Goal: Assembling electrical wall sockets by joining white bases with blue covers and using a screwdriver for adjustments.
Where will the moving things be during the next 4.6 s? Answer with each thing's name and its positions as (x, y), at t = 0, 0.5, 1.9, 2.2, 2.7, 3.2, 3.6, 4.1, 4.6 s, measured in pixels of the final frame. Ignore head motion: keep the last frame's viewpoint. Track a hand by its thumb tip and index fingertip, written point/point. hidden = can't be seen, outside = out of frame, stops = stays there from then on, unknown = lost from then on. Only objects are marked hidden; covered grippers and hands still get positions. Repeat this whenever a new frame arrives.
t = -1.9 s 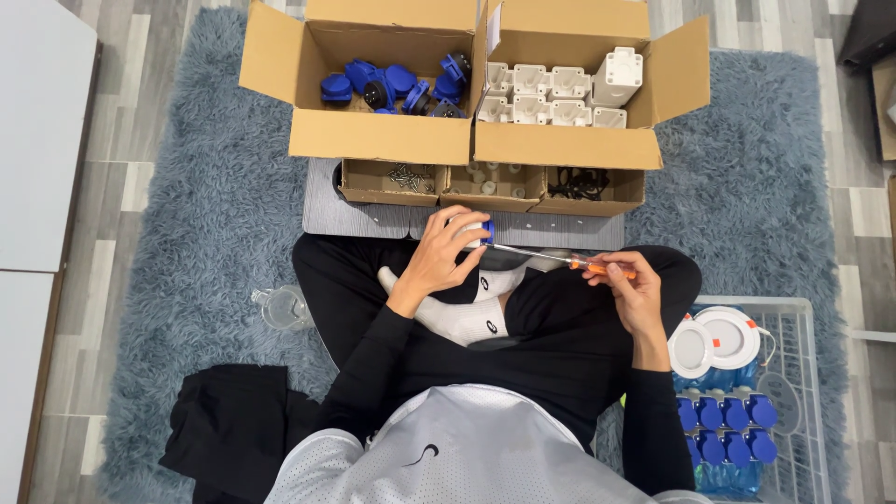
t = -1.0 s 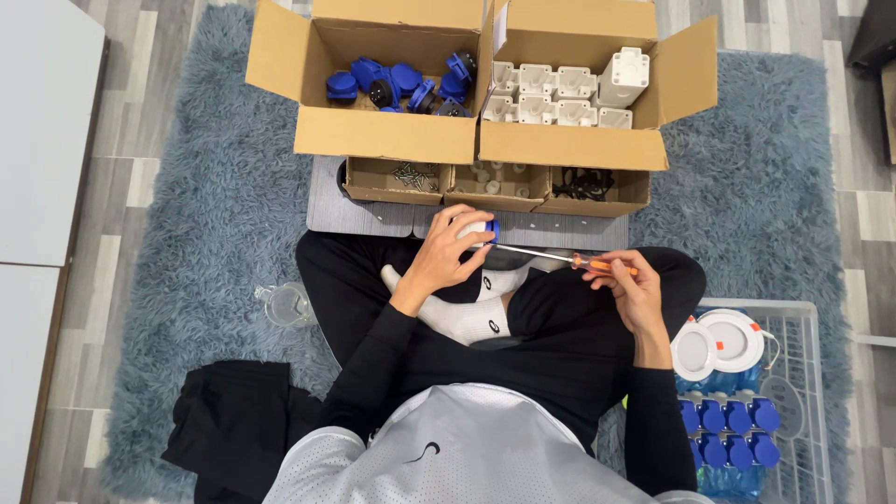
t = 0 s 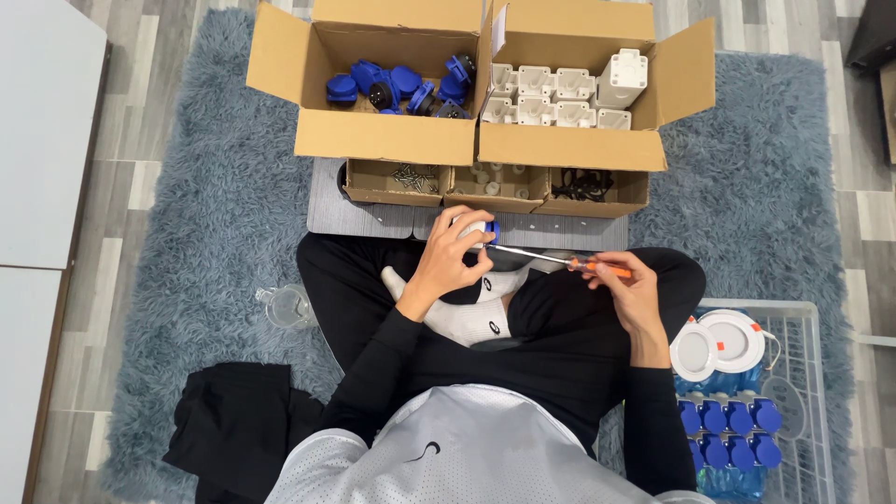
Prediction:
left hand: (483, 249)/(493, 239) (483, 250)/(493, 239) (484, 250)/(491, 241) (490, 247)/(493, 238) (490, 243)/(496, 240) (421, 187)/(420, 193) (492, 254)/(487, 212) (485, 253)/(492, 221) (488, 250)/(494, 239)
right hand: (597, 265)/(598, 253) (597, 268)/(602, 247) (604, 264)/(594, 261) (614, 271)/(607, 266) (616, 273)/(608, 266) (617, 275)/(612, 268) (611, 278)/(610, 259) (625, 270)/(618, 259) (622, 268)/(614, 261)

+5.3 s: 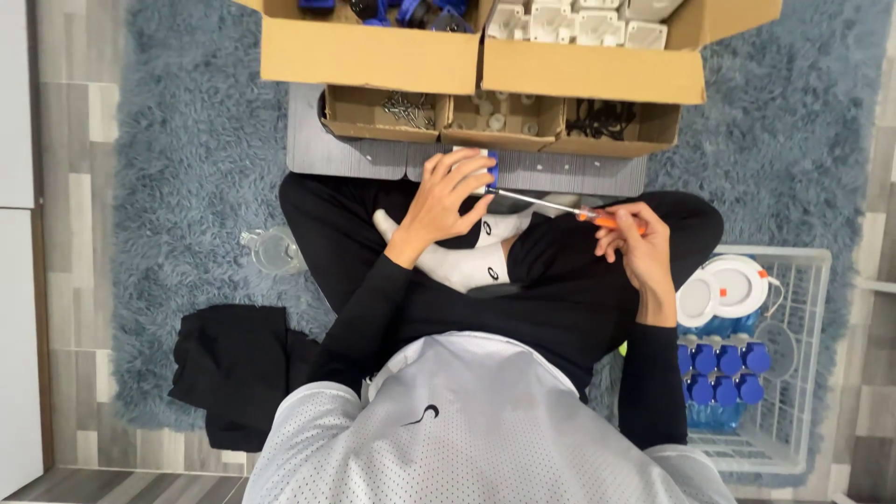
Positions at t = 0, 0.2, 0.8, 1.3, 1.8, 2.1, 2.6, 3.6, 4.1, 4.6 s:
orange-handled screwdriver: (578, 213) (576, 211) (576, 216) (574, 218) (576, 220) (580, 220) (583, 222) (491, 319) stops
white socket base: (472, 169) (469, 170) (471, 177) (471, 180) (470, 182) (471, 181) (467, 177) (464, 206) stops
blue socket cover: (493, 171) (491, 171) (494, 181) (494, 182) (493, 184) (494, 183) (496, 180) (493, 211) stops
left hand: (495, 195)/(497, 178) (491, 193)/(495, 180) (485, 197)/(498, 186) (482, 201)/(495, 190) (482, 201)/(493, 192) (488, 198)/(493, 191) (491, 194)/(497, 191) (470, 210)/(465, 213) (520, 280)/(519, 274) (517, 272)/(515, 265)
right hand: (624, 210)/(612, 206) (609, 221)/(611, 205) (603, 221)/(606, 207) (604, 220)/(604, 210) (607, 222)/(604, 214) (614, 225)/(613, 216) (617, 230)/(615, 222) (629, 450)/(625, 419) unknown

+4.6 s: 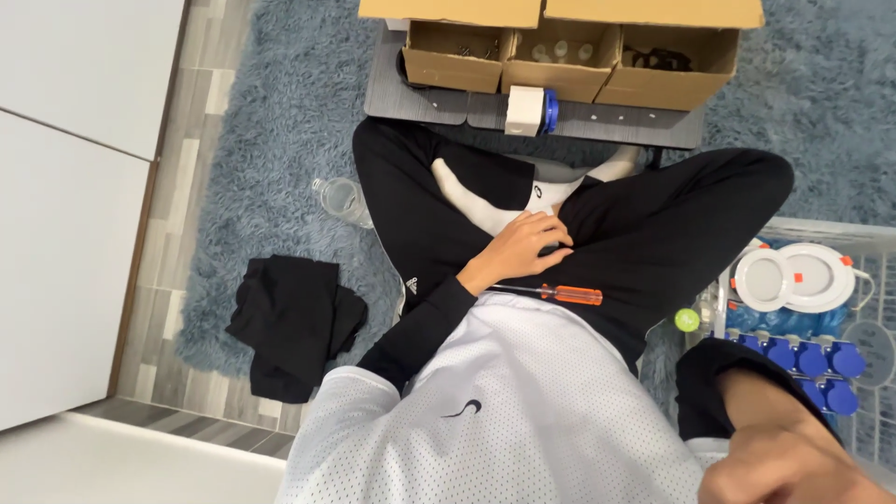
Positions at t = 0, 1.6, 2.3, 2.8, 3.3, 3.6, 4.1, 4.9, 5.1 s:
white socket base: (525, 111) (525, 111) (525, 111) (511, 84) (522, 75) (528, 70) (539, 62) stops
blue socket cover: (550, 111) (550, 111) (550, 111) (535, 90) (540, 53) (536, 3) (547, 12) (566, 31) (539, 24)
black rubber gasket: hidden hidden hidden hidden hidden hidden hidden (578, 142) (639, 87)
left hand: (569, 253)/(567, 247) (565, 253)/(562, 246) (559, 228)/(556, 219) (522, 137)/(555, 98) (516, 133)/(534, 115) (526, 123)/(544, 84) (542, 136)/(549, 105) (565, 166)/(551, 139) (548, 154)/(524, 130)
right hand: (841, 442)/(868, 453) (820, 422)/(851, 409) (866, 421)/(857, 396) (659, 133)/(661, 133) (679, 143)/(674, 148) (669, 149)/(664, 153) (627, 142)/(622, 139) (603, 119)/(595, 125) (675, 80)/(666, 89)

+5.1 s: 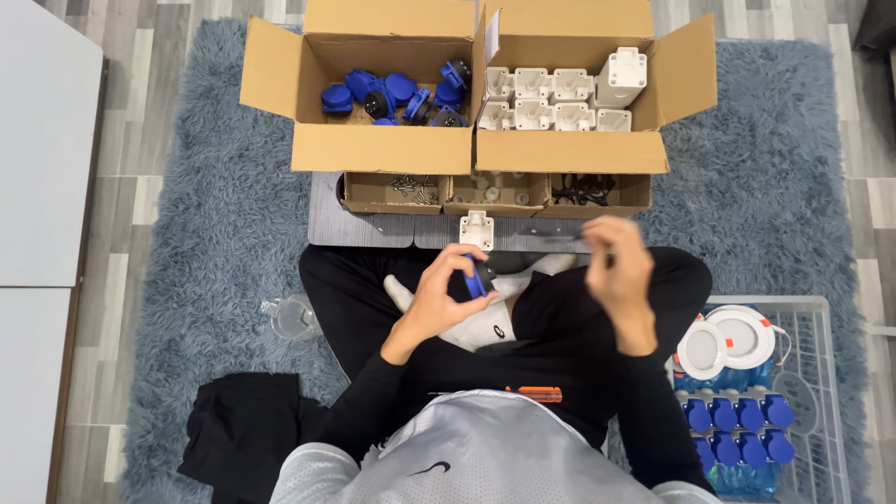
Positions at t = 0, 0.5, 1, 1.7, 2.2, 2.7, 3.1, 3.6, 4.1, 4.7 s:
orange-handled screwdriver: (511, 391) (511, 391) (512, 389) (509, 384) (537, 317) (532, 309) (534, 308) (525, 314) (518, 319) (518, 309)
blue socket cover: (476, 279) (469, 279) (468, 278) (456, 263) (444, 269) (443, 274) (444, 271) (444, 273) (441, 274) (436, 271)
left hand: (496, 295)/(472, 279) (488, 293)/(462, 269) (463, 272)/(467, 256) (431, 249)/(456, 238) (438, 259)/(453, 251) (458, 263)/(456, 257) (460, 261)/(457, 261) (459, 258)/(457, 271) (457, 256)/(453, 272) (450, 251)/(448, 268)
right hand: (591, 229)/(584, 236) (641, 200)/(631, 196) (539, 385)/(538, 377) (529, 396)/(528, 384) (548, 332)/(543, 317) (543, 322)/(542, 310) (546, 319)/(547, 307) (534, 329)/(534, 313) (526, 333)/(522, 318) (525, 324)/(523, 308)

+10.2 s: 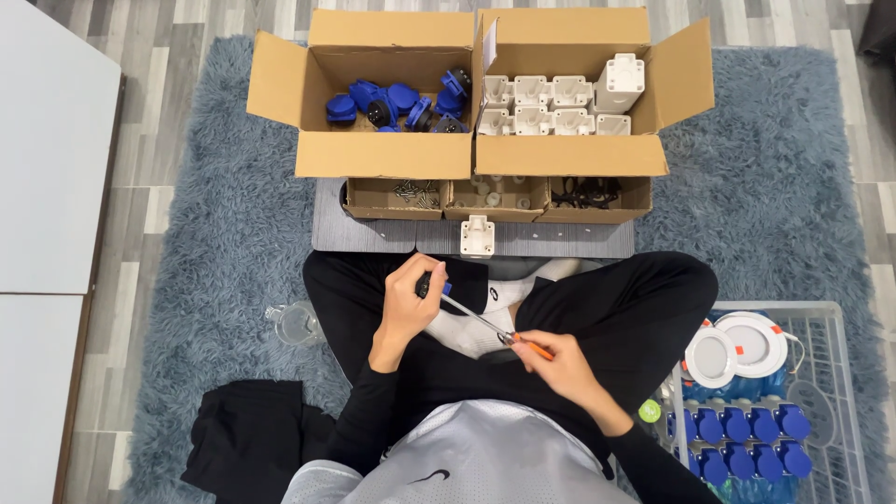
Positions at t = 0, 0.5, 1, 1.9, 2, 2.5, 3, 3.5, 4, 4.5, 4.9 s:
orange-handled screwdriver: (504, 335) (504, 338) (505, 340) (503, 339) (499, 344) (502, 337) (503, 341) (499, 356) (489, 394) stops
blue socket cover: (430, 286) (430, 287) (430, 289) (430, 285) (429, 285) (428, 284) (429, 283) (411, 268) (434, 273) (482, 298) (497, 319)
left hand: (443, 262)/(444, 282) (443, 263)/(444, 283) (443, 264)/(444, 283) (440, 261)/(442, 280) (440, 260)/(441, 280) (440, 262)/(441, 281) (442, 261)/(443, 280) (434, 262)/(424, 252) (455, 282)/(447, 254) (468, 278)/(494, 276) (489, 293)/(514, 300)
right hand: (518, 343)/(508, 343) (518, 346)/(506, 344) (520, 346)/(505, 340) (510, 352)/(504, 338) (512, 351)/(502, 345) (516, 349)/(504, 344) (513, 352)/(503, 342) (507, 369)/(500, 352) (502, 396)/(495, 388) (488, 329)/(504, 286) (479, 329)/(495, 290)

